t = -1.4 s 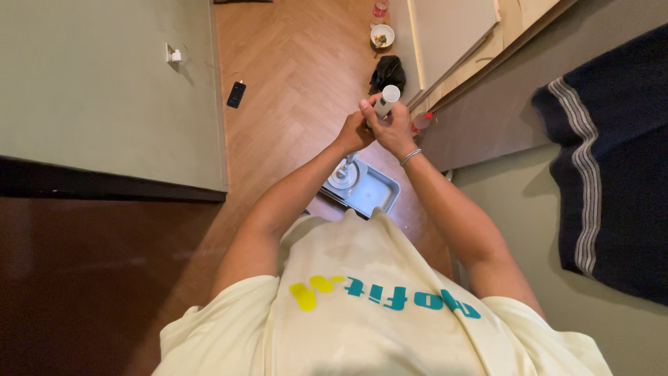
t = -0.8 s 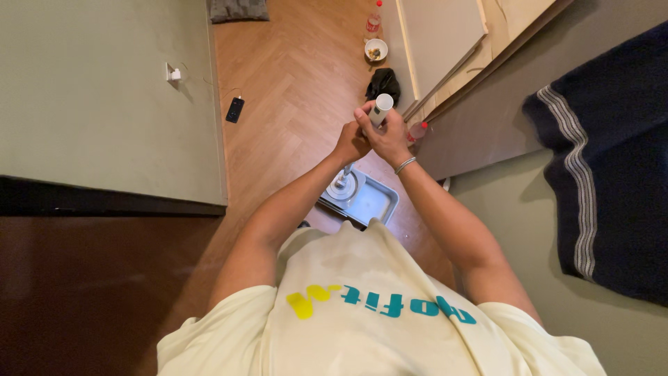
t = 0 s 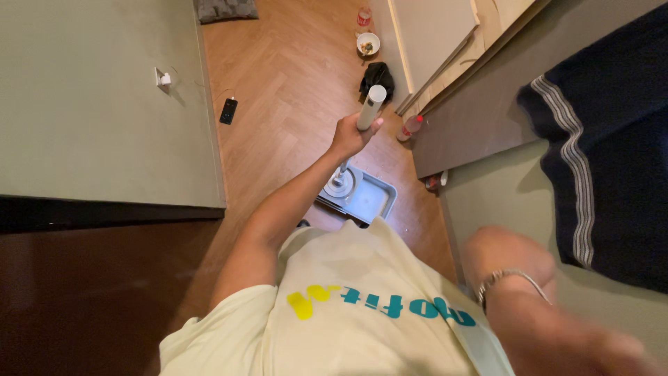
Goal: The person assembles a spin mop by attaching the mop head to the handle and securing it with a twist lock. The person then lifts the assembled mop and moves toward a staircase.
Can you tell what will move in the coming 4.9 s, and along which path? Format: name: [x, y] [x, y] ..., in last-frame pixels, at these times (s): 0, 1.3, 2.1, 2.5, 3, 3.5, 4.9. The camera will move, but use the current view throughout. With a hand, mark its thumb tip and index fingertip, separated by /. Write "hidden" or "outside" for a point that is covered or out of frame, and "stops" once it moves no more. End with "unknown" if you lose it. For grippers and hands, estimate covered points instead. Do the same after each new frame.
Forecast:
left hand: [381, 121]/[373, 128] [380, 123]/[373, 129] [374, 130]/[372, 128] [378, 130]/[375, 125] [374, 130]/[370, 126] [371, 126]/[370, 118] [377, 135]/[377, 132]
right hand: outside/[662, 374] [499, 184]/[443, 134] [355, 112]/[369, 117] [358, 113]/[369, 115] [354, 114]/[366, 115] [347, 110]/[359, 110] [357, 112]/[362, 112]

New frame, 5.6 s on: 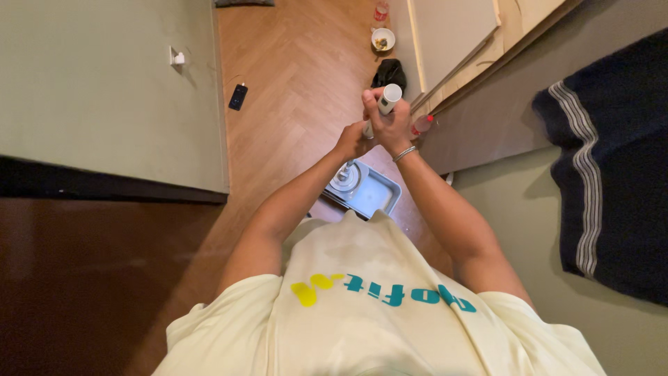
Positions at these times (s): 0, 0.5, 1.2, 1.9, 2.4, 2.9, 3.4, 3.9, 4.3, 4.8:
white spin mop: [368, 132] [364, 122] [364, 125] [364, 127] [367, 128] [371, 130] [373, 132] [372, 139] [369, 152] [345, 175]
left hand: [381, 137]/[380, 128] [377, 118]/[374, 111] [375, 123]/[372, 116] [375, 126]/[374, 116] [381, 126]/[380, 118] [384, 130]/[383, 122] [386, 133]/[386, 125] [386, 139]/[387, 133] [380, 154]/[382, 147] [360, 181]/[361, 175]
right hand: [366, 96]/[367, 99] [357, 92]/[360, 98] [356, 97]/[359, 101] [355, 101]/[360, 106] [360, 101]/[365, 107] [364, 105]/[369, 109] [367, 106]/[371, 110] [367, 113]/[372, 116] [362, 129]/[365, 133] [334, 158]/[339, 160]

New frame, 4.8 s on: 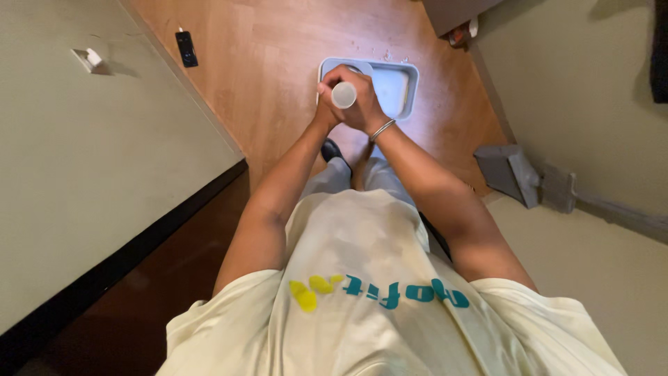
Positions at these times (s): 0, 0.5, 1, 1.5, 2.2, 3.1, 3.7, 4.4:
white spin mop: [343, 95] [345, 117] [343, 145] [332, 148] [294, 164] [333, 172] [327, 178] [253, 170]
left hand: [363, 89]/[361, 80] [349, 92]/[356, 102] [344, 101]/[352, 109] [325, 104]/[336, 103] [329, 110]/[330, 113] [348, 110]/[343, 120] [348, 116]/[343, 126] [296, 148]/[299, 157]
right hand: [322, 87]/[329, 86] [326, 106]/[334, 107] [323, 132]/[334, 130] [312, 135]/[327, 129] [342, 125]/[346, 107] [333, 127]/[329, 100] [336, 130]/[331, 102] [248, 136]/[250, 135]

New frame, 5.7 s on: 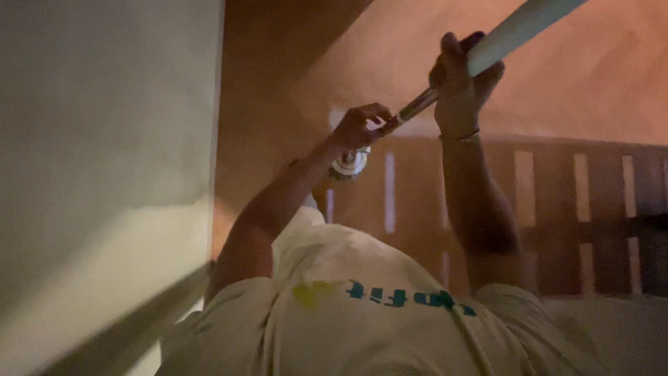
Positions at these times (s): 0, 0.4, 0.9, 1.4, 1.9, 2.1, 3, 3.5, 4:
white spin mop: [415, 107] [454, 59] outside outside outside outside outside outside outside
left hand: [394, 126]/[391, 118] [421, 96]/[418, 87] [480, 25]/[474, 24] outside [619, 35]/[617, 36] [648, 42]/[644, 43] outside outside outside
right hand: [447, 37]/[459, 61] outside outside outside outside outside outside outside outside

